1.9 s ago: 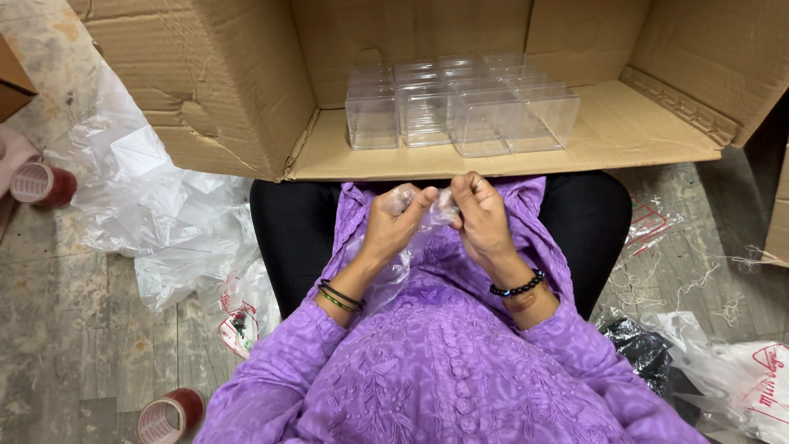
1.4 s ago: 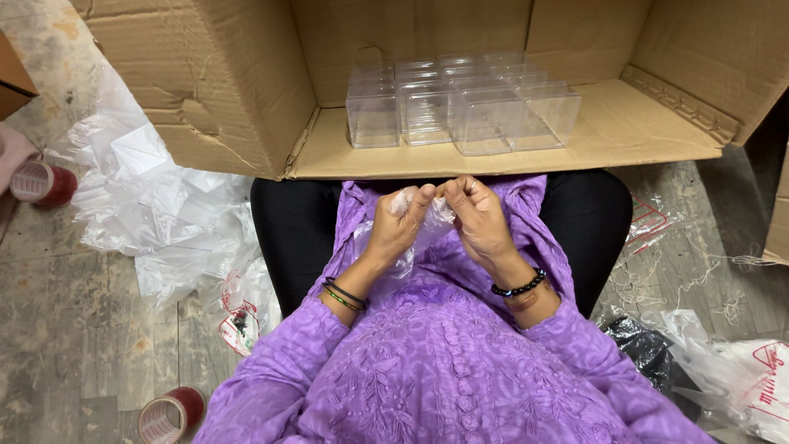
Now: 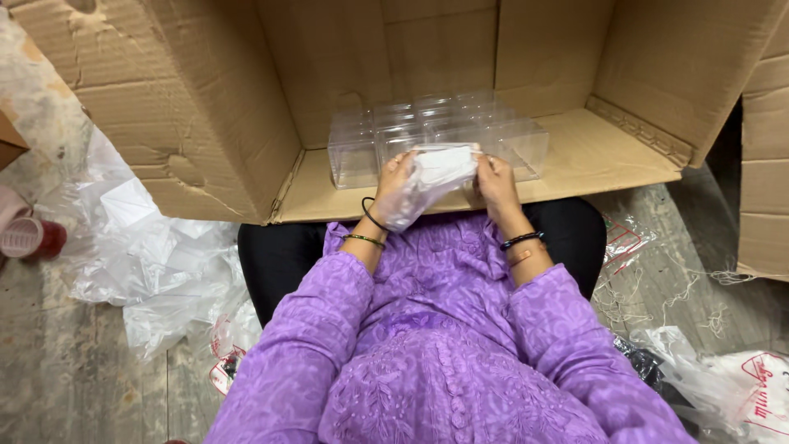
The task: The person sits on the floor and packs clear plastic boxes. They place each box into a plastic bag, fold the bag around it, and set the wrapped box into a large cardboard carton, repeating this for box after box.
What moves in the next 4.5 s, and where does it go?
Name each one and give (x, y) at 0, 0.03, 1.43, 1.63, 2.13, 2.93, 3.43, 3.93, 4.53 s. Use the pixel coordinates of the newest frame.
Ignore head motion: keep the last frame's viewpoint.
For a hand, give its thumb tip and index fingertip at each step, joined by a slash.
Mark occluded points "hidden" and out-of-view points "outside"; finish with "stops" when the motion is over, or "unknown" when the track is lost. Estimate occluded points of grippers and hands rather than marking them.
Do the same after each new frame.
red-printed milk bags packet: (229, 358) (229, 358) (272, 328) (258, 311) (293, 262) (305, 265) (307, 269) (312, 268) (299, 270)
stack of white plastic bags: (233, 360) (233, 360) (276, 328) (262, 314) (289, 267) (301, 269) (301, 271) (306, 271) (292, 275)
left hand: (422, 140)/(430, 147) (418, 137)/(427, 147) (297, 333)/(252, 335) (256, 313)/(261, 313) (262, 273)/(221, 263) (253, 264)/(269, 275) (249, 272)/(265, 275) stops
right hand: (477, 146)/(473, 160) (474, 147)/(470, 161) (339, 268)/(339, 263) (333, 272)/(331, 266) (360, 257)/(349, 238) (373, 241)/(377, 233) (368, 242)/(365, 232) (362, 243)/(357, 230) (325, 236)/(312, 224)

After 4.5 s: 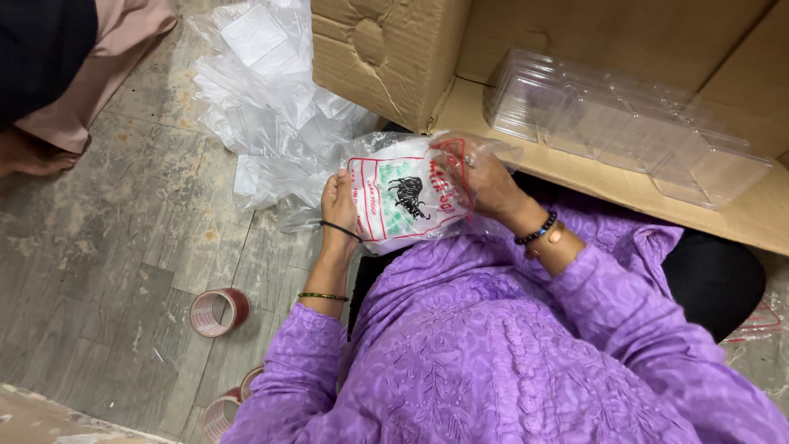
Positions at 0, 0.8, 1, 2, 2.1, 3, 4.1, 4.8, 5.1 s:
red-printed milk bags packet: (409, 192) (410, 190) (415, 190) (418, 194) (417, 195) (398, 185) (385, 198) (326, 216) (326, 216)
stack of white plastic bags: (404, 194) (405, 197) (409, 196) (415, 197) (417, 197) (430, 165) (459, 121) (545, 107) (410, 201)
left hand: (341, 171)/(354, 179) (340, 171)/(353, 176) (341, 170)/(354, 176) (352, 165)/(356, 174) (353, 166)/(356, 175) (354, 177)/(355, 185) (363, 173)/(331, 167) (365, 167)/(392, 174) (343, 164)/(415, 165)
right hand: (441, 171)/(435, 154) (441, 176)/(433, 150) (450, 176)/(444, 151) (466, 194)/(457, 182) (470, 183)/(456, 184) (478, 152)/(480, 134) (518, 125)/(510, 107) (577, 124)/(562, 106) (452, 250)/(416, 240)

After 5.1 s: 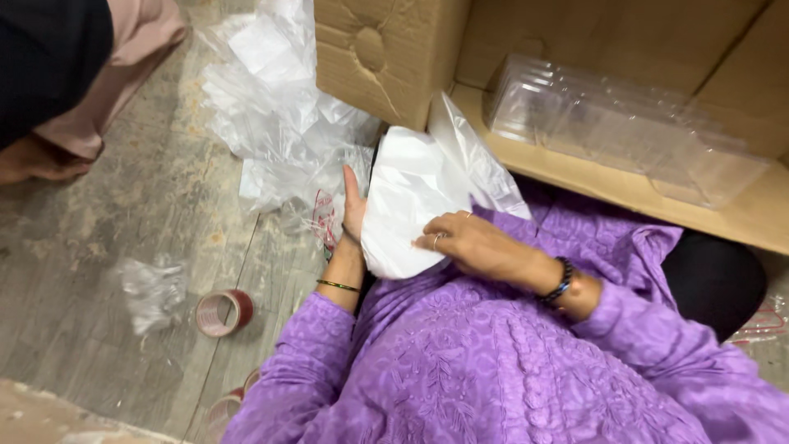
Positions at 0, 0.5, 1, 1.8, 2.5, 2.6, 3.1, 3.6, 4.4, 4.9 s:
stack of white plastic bags: (411, 203) (414, 222) (416, 225) (420, 222) (414, 197) (411, 195) (412, 202) (413, 165) (425, 200) (431, 214)
thin translucent plastic bag: (481, 160) (492, 186) (515, 165) hidden hidden hidden hidden hidden hidden hidden
left hand: (345, 168)/(416, 169) (400, 191)/(411, 192) (393, 191)/(403, 187) (400, 183)/(410, 182) (374, 171)/(386, 168) (370, 174)/(382, 169) (378, 181)/(387, 172) (387, 157)/(415, 146) (374, 201)/(378, 191) (353, 192)/(365, 179)
right hand: (452, 253)/(417, 243) (461, 296)/(445, 255) (520, 195)/(523, 182) (432, 255)/(424, 234) (446, 222)/(445, 216) (409, 204)/(401, 191) (389, 209)/(386, 172) (482, 195)/(464, 190) (473, 212)/(471, 193) (498, 213)/(493, 216)

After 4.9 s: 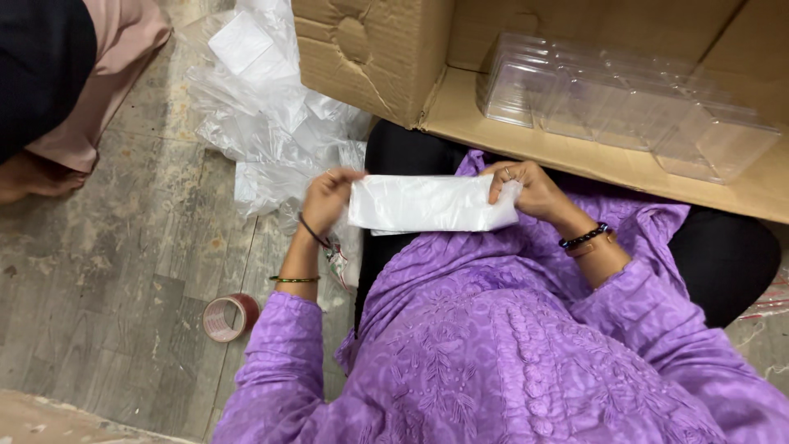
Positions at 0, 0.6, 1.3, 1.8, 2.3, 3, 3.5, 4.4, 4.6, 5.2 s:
stack of white plastic bags: (432, 203) (490, 228) (508, 189) (480, 181) (495, 131) (504, 168) (488, 156) (517, 153) (510, 152) (520, 169)
left hand: (351, 186)/(362, 173) (446, 228)/(443, 242) (521, 194)/(540, 180) (410, 79)/(421, 95) (516, 163)/(546, 169) (397, 89)/(447, 73) (476, 98)/(482, 99) (502, 98)/(520, 96) (507, 103)/(520, 97) (513, 111)/(532, 110)
right hand: (499, 198)/(495, 202) (560, 238)/(575, 232) (554, 184)/(548, 194) (528, 238)/(541, 246) (536, 197)/(518, 193) (574, 231)/(576, 241) (536, 215)/(556, 166) (572, 200)/(591, 185) (561, 188)/(639, 157) (557, 136)/(554, 121)

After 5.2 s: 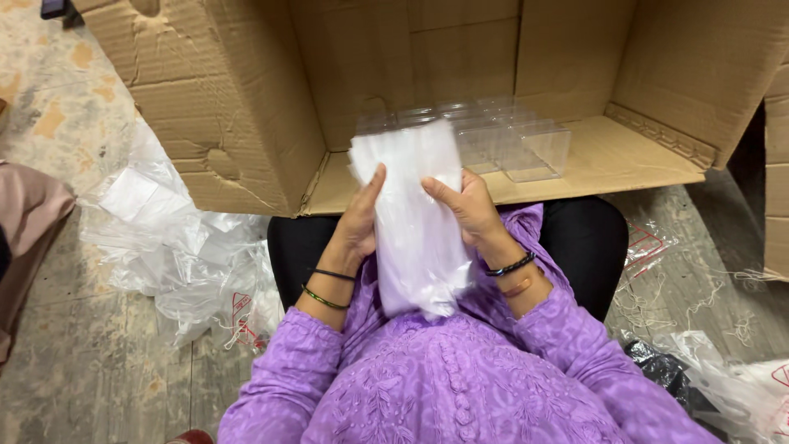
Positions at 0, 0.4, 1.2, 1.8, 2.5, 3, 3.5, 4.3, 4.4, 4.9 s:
stack of white plastic bags: (415, 216) (425, 214) (419, 252) (409, 261) (473, 219) (425, 267) (278, 317) (137, 318) (241, 303) (313, 319)
thin clear plastic bag: hidden hidden (443, 228) (475, 257) (514, 193) (445, 238) (250, 222) (152, 278) (213, 276) (288, 280)
clear plastic box: (379, 159) (379, 159) (379, 159) (379, 159) (379, 159) (379, 159) (379, 159) (428, 159) stops
left hand: (388, 173)/(407, 165) (421, 174)/(418, 160) (436, 204)/(427, 199) (421, 213)/(433, 220) (494, 155)/(499, 166) (421, 200)/(441, 213) (211, 269)/(230, 247) (202, 249)/(208, 252) (275, 248)/(285, 251) (356, 253)/(355, 241)
right hand: (429, 181)/(426, 169) (445, 183)/(447, 167) (465, 195)/(462, 206) (526, 199)/(523, 209) (556, 144)/(559, 157) (476, 183)/(468, 182) (383, 229)/(387, 222) (438, 185)/(443, 141) (449, 186)/(451, 146) (381, 167)/(379, 132)

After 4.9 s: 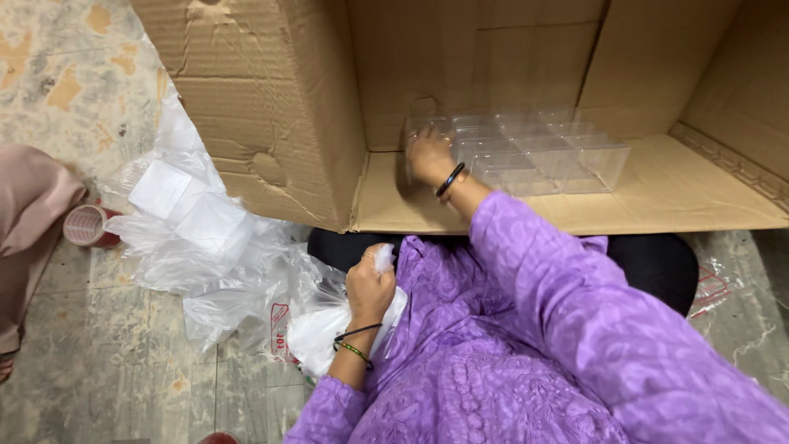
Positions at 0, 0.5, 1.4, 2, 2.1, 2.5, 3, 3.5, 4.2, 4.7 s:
stack of white plastic bags: (339, 323) (337, 322) (343, 325) (333, 306) (341, 290) (373, 247) (436, 255) (454, 256) (453, 281) (452, 281)
thin clear plastic bag: (314, 281) (314, 278) (322, 280) (307, 253) (320, 240) (348, 200) (372, 245) (376, 237) (380, 234) (400, 230)
clear plastic box: (427, 154) (566, 163) (542, 184) stops
clear plastic box: (428, 126) (428, 126) (422, 150) (664, 172) (653, 186) (610, 190) (601, 179) stops
left hand: (385, 257)/(385, 245) (385, 258)/(384, 243) (393, 257)/(395, 255) (390, 232)/(381, 228) (416, 219)/(398, 203) (444, 187)/(427, 189) (420, 178)/(435, 170) (454, 213)/(453, 208) (475, 235)/(460, 235) (461, 232)/(464, 235)
right hand: (413, 164)/(414, 127) (579, 183)/(577, 134) (429, 165)/(424, 130) (637, 206)/(681, 119) (640, 204)/(674, 138) (590, 202)/(624, 156) (489, 215)/(511, 173) (473, 239)/(483, 207) (494, 234)/(491, 238) (509, 224)/(507, 234)

